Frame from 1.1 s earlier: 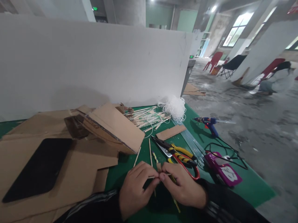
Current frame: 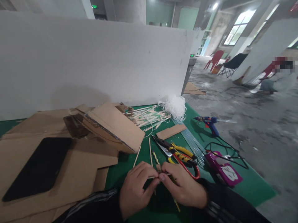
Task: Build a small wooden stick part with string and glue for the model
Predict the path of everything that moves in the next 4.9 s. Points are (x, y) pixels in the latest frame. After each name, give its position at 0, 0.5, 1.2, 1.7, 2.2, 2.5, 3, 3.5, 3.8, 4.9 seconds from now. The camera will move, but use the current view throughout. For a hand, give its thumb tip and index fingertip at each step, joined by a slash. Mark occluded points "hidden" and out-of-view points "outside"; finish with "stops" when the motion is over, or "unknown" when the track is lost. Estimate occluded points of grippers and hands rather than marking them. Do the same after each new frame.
small brown cardboard strip: (158, 168) (158, 168) (159, 169) (159, 170) (159, 170) (159, 172) (159, 172) (159, 172) (159, 173) (159, 175)

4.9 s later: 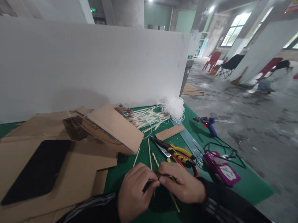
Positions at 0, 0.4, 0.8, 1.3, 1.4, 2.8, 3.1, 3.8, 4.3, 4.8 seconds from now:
right hand: (161, 180)/(162, 185) (160, 176)/(163, 181) (159, 176)/(162, 181) (159, 177)/(160, 179) (159, 177)/(160, 179) (158, 173)/(162, 178) (158, 174)/(161, 179) (158, 175)/(161, 178) (159, 175)/(161, 178) (158, 177)/(161, 181)

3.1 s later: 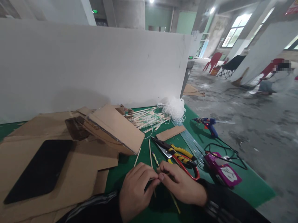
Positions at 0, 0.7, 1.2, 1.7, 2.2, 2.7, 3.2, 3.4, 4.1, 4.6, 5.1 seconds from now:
short wooden stick: (156, 178) (158, 177) (159, 177) (159, 178) (159, 178) (159, 177) (159, 177) (159, 177) (159, 177) (164, 177) (157, 178)
left hand: (158, 179)/(157, 183) (158, 179)/(156, 183) (158, 179)/(158, 183) (158, 181)/(157, 184) (158, 180)/(158, 182) (158, 180)/(158, 182) (158, 180)/(160, 174) (159, 180)/(160, 173) (158, 181)/(159, 175) (158, 183)/(163, 181) (158, 179)/(157, 180)

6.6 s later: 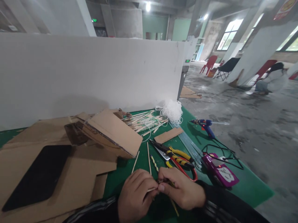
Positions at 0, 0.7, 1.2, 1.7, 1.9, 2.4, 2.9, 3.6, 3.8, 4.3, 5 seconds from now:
short wooden stick: (155, 188) (155, 190) (155, 187) (155, 187) (155, 185) (155, 184) (155, 182) (154, 181) (155, 179) stops
left hand: (157, 189)/(157, 190) (159, 192)/(158, 192) (157, 188)/(156, 189) (157, 188)/(157, 188) (156, 187)/(156, 187) (156, 185)/(156, 186) (156, 184)/(157, 184) (155, 183)/(156, 183) (155, 182)/(158, 179) (156, 182)/(159, 175) (154, 181)/(158, 178)
right hand: (158, 188)/(163, 189) (159, 191)/(164, 189) (159, 186)/(163, 189) (159, 183)/(163, 187) (159, 182)/(162, 187) (158, 182)/(161, 187) (158, 184)/(162, 187) (158, 181)/(163, 186) (157, 178)/(163, 186) stops

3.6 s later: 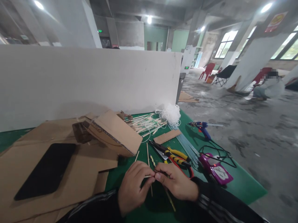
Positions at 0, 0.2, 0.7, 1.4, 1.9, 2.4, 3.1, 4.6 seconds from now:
short wooden stick: (153, 176) (154, 175) (154, 174) (154, 174) (155, 172) stops
left hand: (153, 178)/(154, 178) (153, 178)/(156, 174) (154, 177)/(157, 171) (152, 177)/(156, 174) (152, 176)/(156, 171) (152, 173)/(155, 172) stops

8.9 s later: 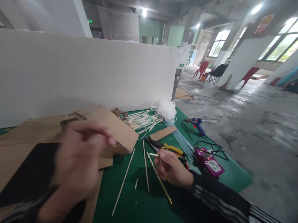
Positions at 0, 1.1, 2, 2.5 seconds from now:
short wooden stick: (156, 155) (153, 165) (155, 166) (155, 164)
small brown cardboard strip: (162, 157) (153, 166) stops
left hand: (117, 138)/(119, 130) (152, 167)/(152, 166) (153, 166)/(158, 166) (153, 165)/(157, 163)
right hand: (161, 152)/(157, 162) (156, 163)/(154, 159) (157, 168)/(157, 162) (158, 166)/(158, 164)

